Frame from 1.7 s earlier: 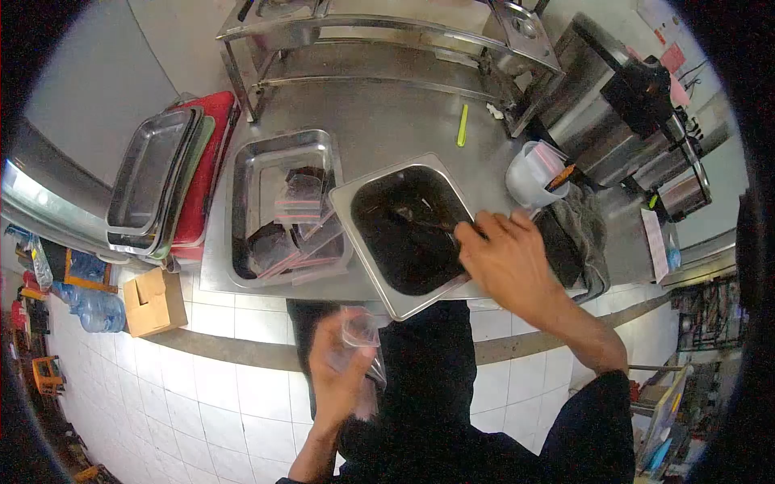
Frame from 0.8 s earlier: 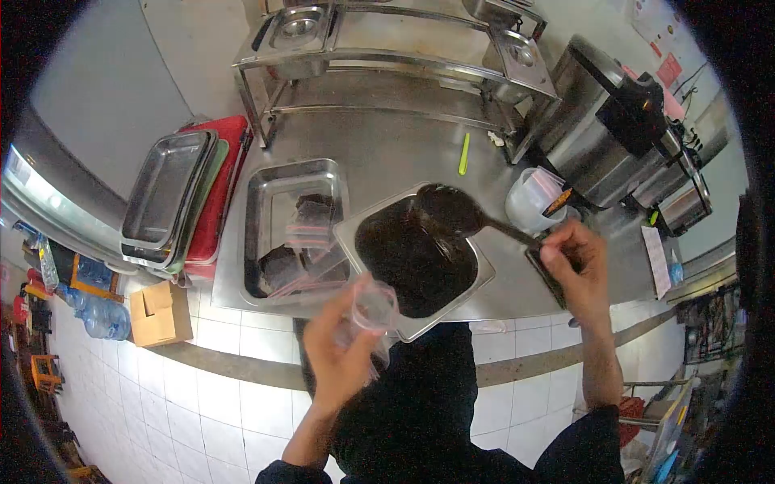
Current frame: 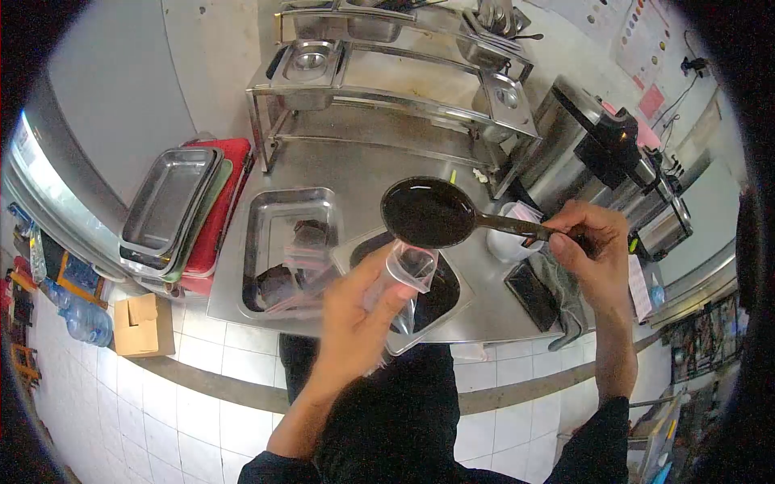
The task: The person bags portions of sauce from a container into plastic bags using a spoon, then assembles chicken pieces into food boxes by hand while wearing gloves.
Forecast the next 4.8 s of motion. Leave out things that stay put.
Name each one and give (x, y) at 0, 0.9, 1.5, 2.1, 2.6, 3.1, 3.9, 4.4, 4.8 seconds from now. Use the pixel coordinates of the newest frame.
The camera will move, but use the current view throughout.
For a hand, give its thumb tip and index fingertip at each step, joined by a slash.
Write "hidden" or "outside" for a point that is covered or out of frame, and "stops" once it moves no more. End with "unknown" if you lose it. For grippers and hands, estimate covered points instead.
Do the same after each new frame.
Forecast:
black ladle: (482, 221) (499, 222) (496, 242) (495, 196) (441, 286) stops
small clear plastic funnel cup: (412, 265) (416, 265) (410, 267) (387, 257) (337, 312) (279, 395) (172, 305) (181, 323) hidden
stack of empty zip bags: (375, 363) (376, 371) (371, 378) (360, 375) hidden hidden (219, 346) (242, 362) (246, 382)
small clear zip bag: (397, 296) (401, 301) (400, 304) (385, 290) (330, 335) (308, 373) (248, 269) (230, 297) hidden
left hand: (416, 289)/(402, 243) (421, 289)/(405, 239) (423, 289)/(408, 240) (397, 282)/(381, 234) (346, 330)/(312, 290) (306, 366)/(302, 355) (184, 273)/(191, 274) (173, 291)/(198, 297) (185, 328)/(205, 335)
right hand: (549, 240)/(550, 234) (566, 238)/(569, 224) (583, 251)/(593, 240) (550, 247)/(549, 241) (357, 348)/(346, 325) (336, 368)/(321, 349) (251, 270)/(252, 260) (252, 353)/(243, 339) (234, 301)/(235, 296)

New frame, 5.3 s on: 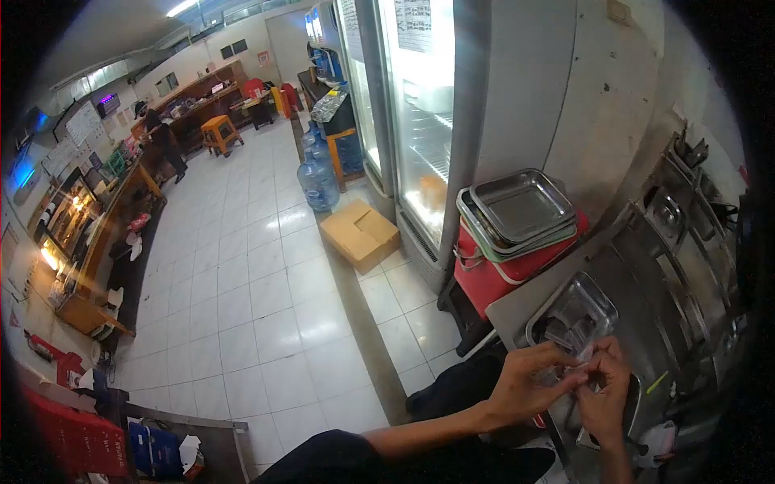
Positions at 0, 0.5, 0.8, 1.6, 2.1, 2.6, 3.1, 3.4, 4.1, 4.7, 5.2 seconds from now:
black ladle: (620, 431) (620, 431) (620, 431) (620, 431) (620, 431) (620, 431) (615, 423) (629, 413) (628, 430) (682, 410) (674, 414)
small clear plastic funnel cup: hidden hidden hidden (546, 419) (561, 404) (569, 460) (560, 442) (575, 444) (572, 414) (647, 391) (650, 397)
stack of empty zip bags: (496, 375) (490, 376) hidden hidden hidden (540, 417) (522, 468) (544, 476) (545, 445) (576, 436) (601, 426)
small clear zip bag: (581, 358) (563, 374) (571, 364) (593, 394) (590, 413) (568, 441) (549, 446) (567, 456) (564, 416) (633, 396) (637, 406)
left hand: (576, 377)/(578, 356) (552, 401)/(555, 382) (549, 386)/(541, 380) (568, 411)/(575, 392) (570, 405)/(591, 380) (548, 462)/(580, 444) (559, 457)/(566, 433) (578, 458)/(578, 439) (572, 433)/(579, 406) (641, 409)/(650, 377) (648, 413)/(652, 389)
right hand: (568, 374)/(580, 373) (555, 395)/(566, 381) (563, 392)/(574, 392) (590, 417)/(603, 405) (590, 435)/(606, 418) (568, 466)/(582, 456) (624, 431)/(630, 431) (636, 429)/(642, 424) (639, 450)/(641, 451) unknown

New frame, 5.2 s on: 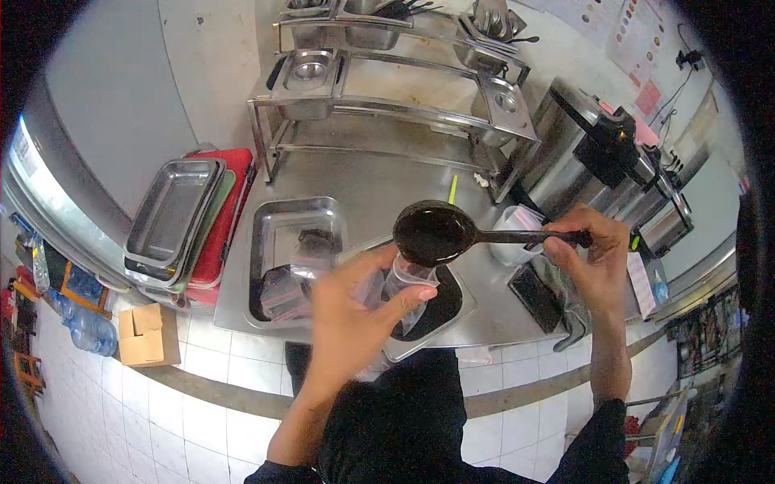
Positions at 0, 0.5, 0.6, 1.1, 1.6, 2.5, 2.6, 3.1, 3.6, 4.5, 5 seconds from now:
black ladle: (487, 237) (489, 249) (492, 252) (497, 239) (496, 208) hidden hidden hidden hidden (440, 299) (440, 299)
small clear plastic funnel cup: (413, 272) (419, 271) (419, 272) (423, 268) (389, 274) (317, 395) (297, 412) hidden hidden hidden (280, 410)
stack of empty zip bags: (373, 368) (374, 372) (374, 374) (373, 383) (363, 381) hidden hidden hidden hidden (265, 397) (267, 405)
small clear zip bag: (403, 299) (408, 299) (408, 300) (412, 293) (386, 296) (372, 365) (379, 354) (353, 360) (300, 310) (271, 273) (271, 273)
left hand: (429, 292)/(408, 260) (435, 296)/(415, 264) (435, 294)/(413, 264) (439, 294)/(414, 246) (407, 304)/(382, 256) (315, 414)/(296, 393) (302, 425)/(287, 404) (277, 428)/(257, 424) (255, 364)/(229, 344) (195, 334)/(216, 340) (303, 383)/(292, 382)
right hand: (546, 245)/(552, 233) (555, 252)/(570, 239) (558, 254)/(575, 242) (563, 253)/(579, 241) (548, 250)/(552, 237) (352, 387)/(347, 383) (353, 379)/(357, 378) (314, 397)/(282, 384) (252, 333)/(258, 330) (279, 399)/(270, 386) (310, 355)/(310, 353)

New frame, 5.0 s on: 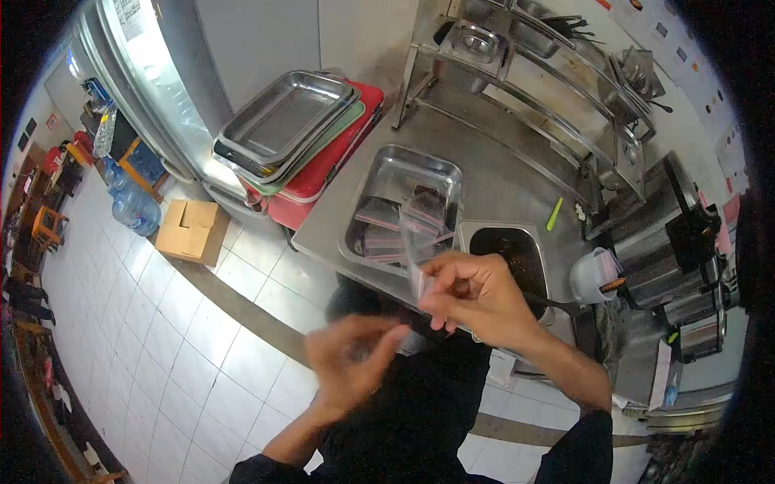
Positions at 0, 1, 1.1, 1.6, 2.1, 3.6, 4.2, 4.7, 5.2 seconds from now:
black ladle: (545, 302) (545, 302) (545, 302) (545, 302) (545, 302) (545, 302) (534, 279) (510, 293) (544, 278)
small clear plastic funnel cup: (360, 351) hidden hidden hidden hidden (463, 377) (428, 367) (471, 357) (431, 336)
stack of empty zip bags: (342, 341) (340, 359) (332, 363) (350, 358) (294, 377) (370, 358) (407, 417) (447, 417) (415, 399)
small clear zip bag: (418, 260) (425, 299) (434, 302) (424, 279) (387, 301) (436, 363) (416, 375) (463, 371) (422, 347)
left hand: (400, 331)/(387, 326) (434, 345)/(414, 333) (429, 346)/(417, 324) (422, 326)/(405, 320) (375, 343)/(355, 333) (443, 384)/(460, 353) (445, 387)/(436, 350) (486, 378)/(478, 340) (451, 358)/(441, 311)
right hand: (427, 304)/(425, 302) (418, 337)/(436, 330) (418, 339)/(438, 328) (396, 332)/(423, 322) (404, 331)/(399, 328) (478, 383)/(492, 355) (559, 294)/(562, 283) (528, 317)/(529, 298) (565, 309)/(567, 304)

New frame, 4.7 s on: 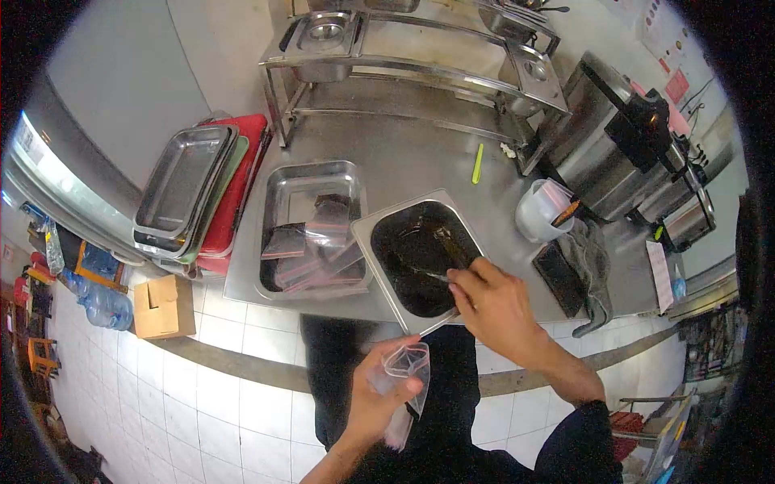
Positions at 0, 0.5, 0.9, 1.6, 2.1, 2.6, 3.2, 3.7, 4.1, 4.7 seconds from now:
black ladle: (434, 276) (468, 245) (501, 231) (518, 209) (523, 211) (514, 224) (512, 189) (455, 272) stops
small clear plastic funnel cup: (403, 362) (354, 353) (368, 273) (437, 259) (439, 253) (434, 249) (392, 256) (332, 341) (278, 389) hidden
stack of empty zip bags: (397, 428) (360, 418) (360, 372) hidden hidden hidden hidden hidden (321, 418) hidden
small clear zip bag: (400, 378) (348, 367) (358, 294) (421, 287) (421, 284) (415, 282) (379, 286) (332, 360) (308, 353) (332, 376)
left hand: (423, 382)/(411, 339) (381, 369)/(358, 323) (398, 300)/(361, 246) (468, 294)/(441, 218) (468, 293)/(433, 222) (466, 284)/(439, 231) (422, 289)/(381, 216) (373, 343)/(303, 287) (328, 370)/(271, 320) (317, 401)/(313, 392)
right hand: (463, 294)/(457, 273) (505, 270)/(506, 262) (547, 259)/(550, 250) (591, 235)/(599, 220) (597, 234)/(612, 218) (604, 244)/(620, 236) (572, 244)/(579, 226) (368, 367)/(347, 343) (360, 363)/(347, 357) (363, 399)/(349, 381)

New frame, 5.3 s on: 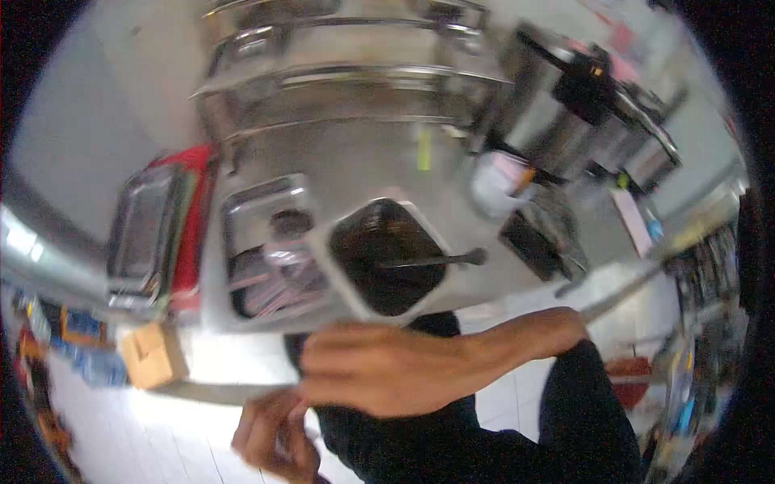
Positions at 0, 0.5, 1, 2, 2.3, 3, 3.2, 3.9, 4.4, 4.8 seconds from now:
stack of empty zip bags: hidden (259, 410) (295, 151) hidden hidden hidden hidden hidden hidden hidden
small clear zip bag: (300, 385) (239, 270) hidden hidden hidden hidden hidden hidden hidden hidden
left hand: (298, 393)/(282, 387) (182, 363)/(198, 371) (253, 126)/(285, 113) unknown
right hand: (332, 406)/(324, 388) (243, 258)/(243, 249) (329, 187)/(319, 162) unknown

